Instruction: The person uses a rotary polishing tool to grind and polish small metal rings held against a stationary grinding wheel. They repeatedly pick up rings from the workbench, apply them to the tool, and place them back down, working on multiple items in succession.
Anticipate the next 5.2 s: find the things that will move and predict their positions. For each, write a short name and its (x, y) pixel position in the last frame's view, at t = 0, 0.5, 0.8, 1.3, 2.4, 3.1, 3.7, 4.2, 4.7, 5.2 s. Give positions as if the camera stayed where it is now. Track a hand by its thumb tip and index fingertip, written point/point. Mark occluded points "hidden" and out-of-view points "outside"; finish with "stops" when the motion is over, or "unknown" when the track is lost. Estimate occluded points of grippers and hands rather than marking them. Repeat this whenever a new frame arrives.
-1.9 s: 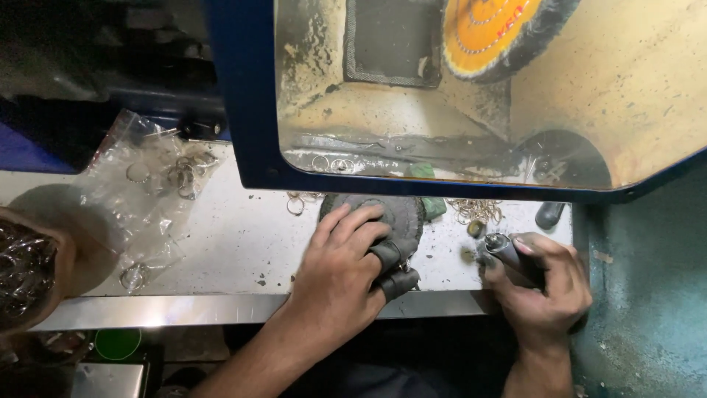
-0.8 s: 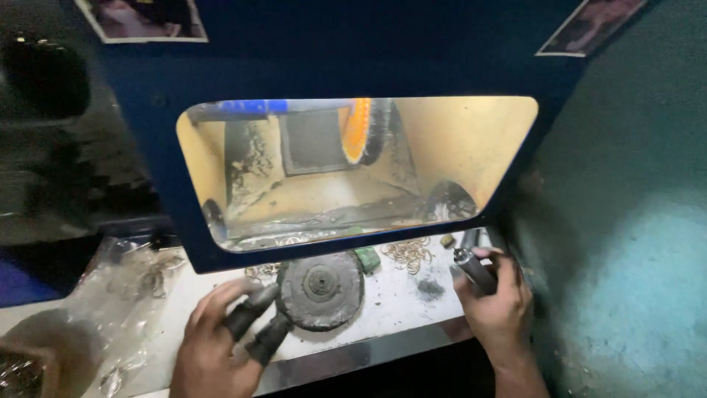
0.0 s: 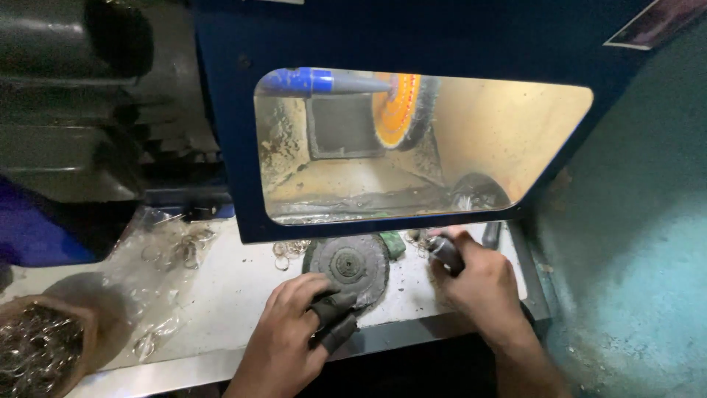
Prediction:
grey handheld rotary polishing tool: (444, 252) (394, 273) (402, 267) (416, 271) (407, 265) (429, 265) (432, 262) (407, 296) stops
small metal ring: hidden (368, 288) (374, 297) (375, 300) (369, 298) (372, 299) (371, 300) (375, 301) stops
left hand: (345, 328)/(342, 293) (340, 330)/(342, 294) (362, 332)/(355, 290) (360, 317)/(358, 301) (366, 313)/(357, 296) (359, 318)/(355, 304) (357, 319)/(357, 305) (350, 317)/(362, 304) stops
right hand: (437, 264)/(440, 239) (381, 293)/(385, 252) (385, 294)/(389, 247) (392, 295)/(403, 245) (383, 294)/(395, 241) (421, 270)/(433, 250) (419, 272)/(432, 249) (395, 308)/(406, 283) stops

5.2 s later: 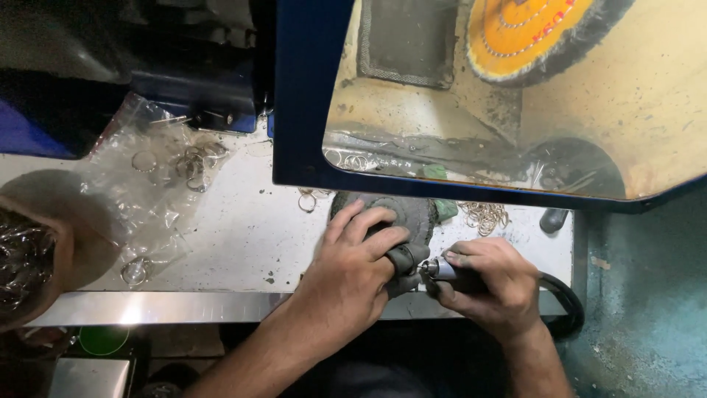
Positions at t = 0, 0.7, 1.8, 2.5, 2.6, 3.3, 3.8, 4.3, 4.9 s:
grey handheld rotary polishing tool: (452, 271) (490, 269) (515, 270) (568, 259) (566, 248) (532, 238) (436, 238) (458, 231) (476, 239)
left hand: (382, 280)/(398, 272) (380, 282)/(389, 275) (393, 267)/(385, 229) (348, 272)/(338, 222) (358, 285)/(351, 237) (364, 287)/(369, 248) (360, 286)/(355, 243) (398, 283)/(396, 253) (391, 279)/(395, 265)
right hand: (435, 281)/(453, 256) (460, 279)/(496, 259) (495, 271)/(525, 261) (539, 252)/(575, 239) (537, 247)/(569, 225) (510, 247)/(519, 207) (414, 254)/(428, 202) (422, 255)/(455, 200) (432, 262)/(473, 206)

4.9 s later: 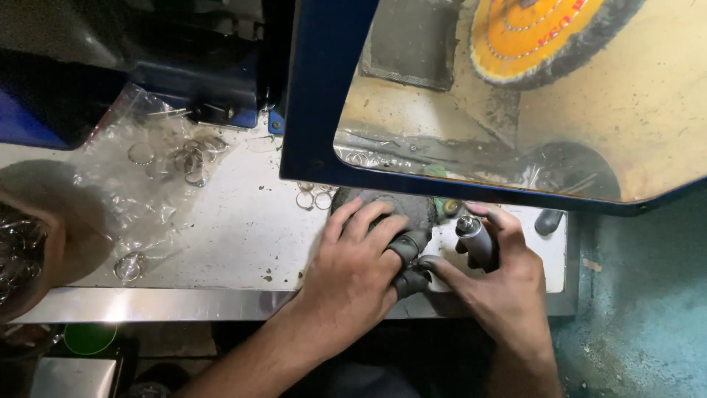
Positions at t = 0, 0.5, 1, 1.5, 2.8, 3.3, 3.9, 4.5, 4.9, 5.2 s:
grey handheld rotary polishing tool: (476, 240) (468, 266) (447, 267) (449, 268) (509, 261) (509, 262) (524, 258) (553, 208) (539, 202) (503, 230)
left hand: (393, 278)/(396, 264) (383, 280)/(393, 270) (383, 276)/(398, 269) (381, 278)/(396, 272) (413, 279)/(402, 261) (402, 276)/(391, 241) (319, 234)/(277, 208) (379, 288)/(371, 236) (385, 290)/(384, 244) (386, 291)/(382, 252)
right hand: (433, 262)/(474, 208) (463, 272)/(478, 254) (431, 281)/(449, 254) (430, 285)/(449, 254) (488, 267)/(523, 255) (491, 270)/(520, 253) (507, 263)/(535, 249) (534, 210)/(554, 196) (525, 201)/(531, 181) (481, 244)/(491, 211)

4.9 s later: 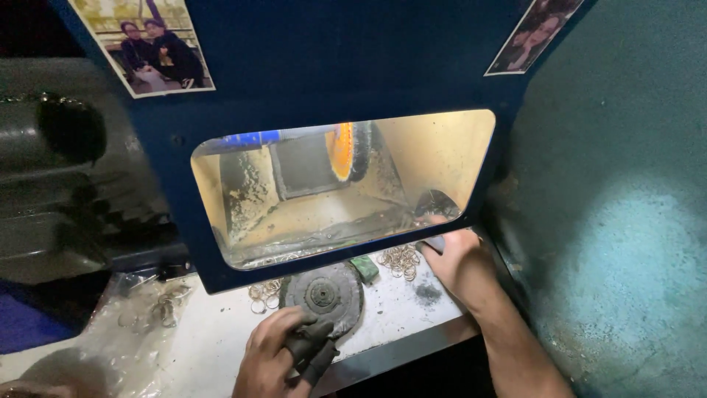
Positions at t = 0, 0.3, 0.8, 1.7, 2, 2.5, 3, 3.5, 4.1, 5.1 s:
grey handheld rotary polishing tool: (434, 240) (413, 271) (363, 301) (386, 286) (382, 285) (376, 283) (383, 283) (381, 281) (383, 289) (387, 316)
small metal ring: hidden hidden (343, 325) (353, 322) (352, 321) (361, 325) (350, 323) (350, 318) (348, 322) (354, 325)
left hand: (329, 353)/(317, 317) (328, 354)/(316, 323) (330, 357)/(315, 329) (354, 334)/(335, 318) (347, 342)/(339, 315) (346, 340)/(342, 320) (352, 339)/(336, 310) (340, 337)/(333, 314) (342, 344)/(336, 318) (338, 346)/(339, 327)
right hand: (423, 243)/(422, 227) (402, 288)/(401, 260) (354, 320)/(358, 303) (367, 316)/(373, 271) (365, 315)/(368, 272) (367, 314)/(363, 268) (362, 314)/(369, 269) (362, 311)/(369, 265) (370, 308)/(383, 268) (377, 332)/(388, 307)

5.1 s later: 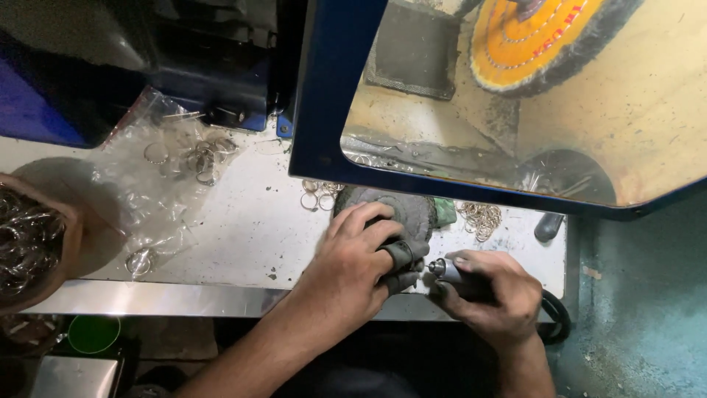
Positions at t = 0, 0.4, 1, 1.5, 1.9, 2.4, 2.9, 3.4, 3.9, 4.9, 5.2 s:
grey handheld rotary polishing tool: (456, 273) (447, 270) (447, 272) (448, 274) (509, 270) (518, 264) (518, 264) (567, 272) (555, 210) (428, 244) (435, 236)
left hand: (389, 280)/(401, 263) (381, 278)/(397, 268) (382, 277)/(397, 271) (385, 276)/(398, 269) (386, 282)/(391, 269) (395, 282)/(396, 270) (332, 211)/(300, 208) (326, 236)/(324, 196) (352, 286)/(355, 270) (352, 282)/(378, 262) (381, 286)/(388, 255)
right hand: (434, 283)/(462, 264) (428, 285)/(449, 258) (432, 283)/(450, 259) (431, 285)/(451, 260) (474, 282)/(519, 260) (499, 269)/(532, 260) (505, 268)/(531, 256) (541, 261)/(576, 255) (537, 209)/(549, 174) (414, 256)/(421, 215) (416, 259)/(421, 216)

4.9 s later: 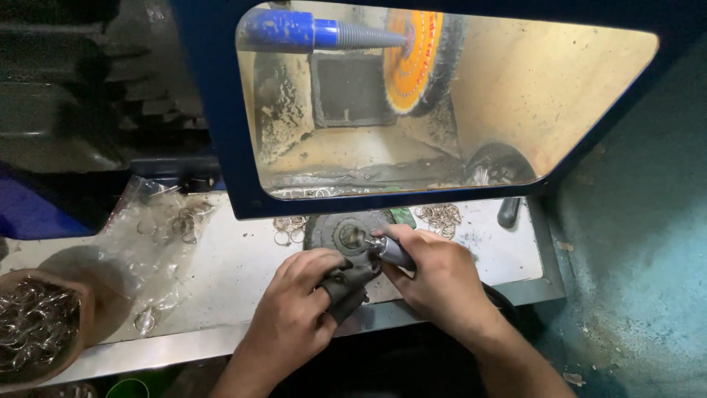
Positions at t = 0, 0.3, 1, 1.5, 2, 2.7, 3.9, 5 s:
grey handheld rotary polishing tool: (391, 252) (397, 244) (435, 239) (427, 239) (418, 237) (447, 228) (419, 270) (468, 255)
left hand: (329, 300)/(345, 277) (354, 298)/(350, 269) (378, 286)/(366, 263) (380, 282)/(364, 264) (375, 285)/(367, 265) (375, 290)/(366, 271) (363, 286)/(369, 279) (366, 279)/(370, 276)
right hand: (382, 265)/(378, 228) (384, 268)/(381, 229) (402, 266)/(421, 214) (400, 266)/(412, 216) (391, 267)/(412, 216) (434, 239)/(453, 221) (407, 287)/(416, 257) (446, 265)/(470, 247)

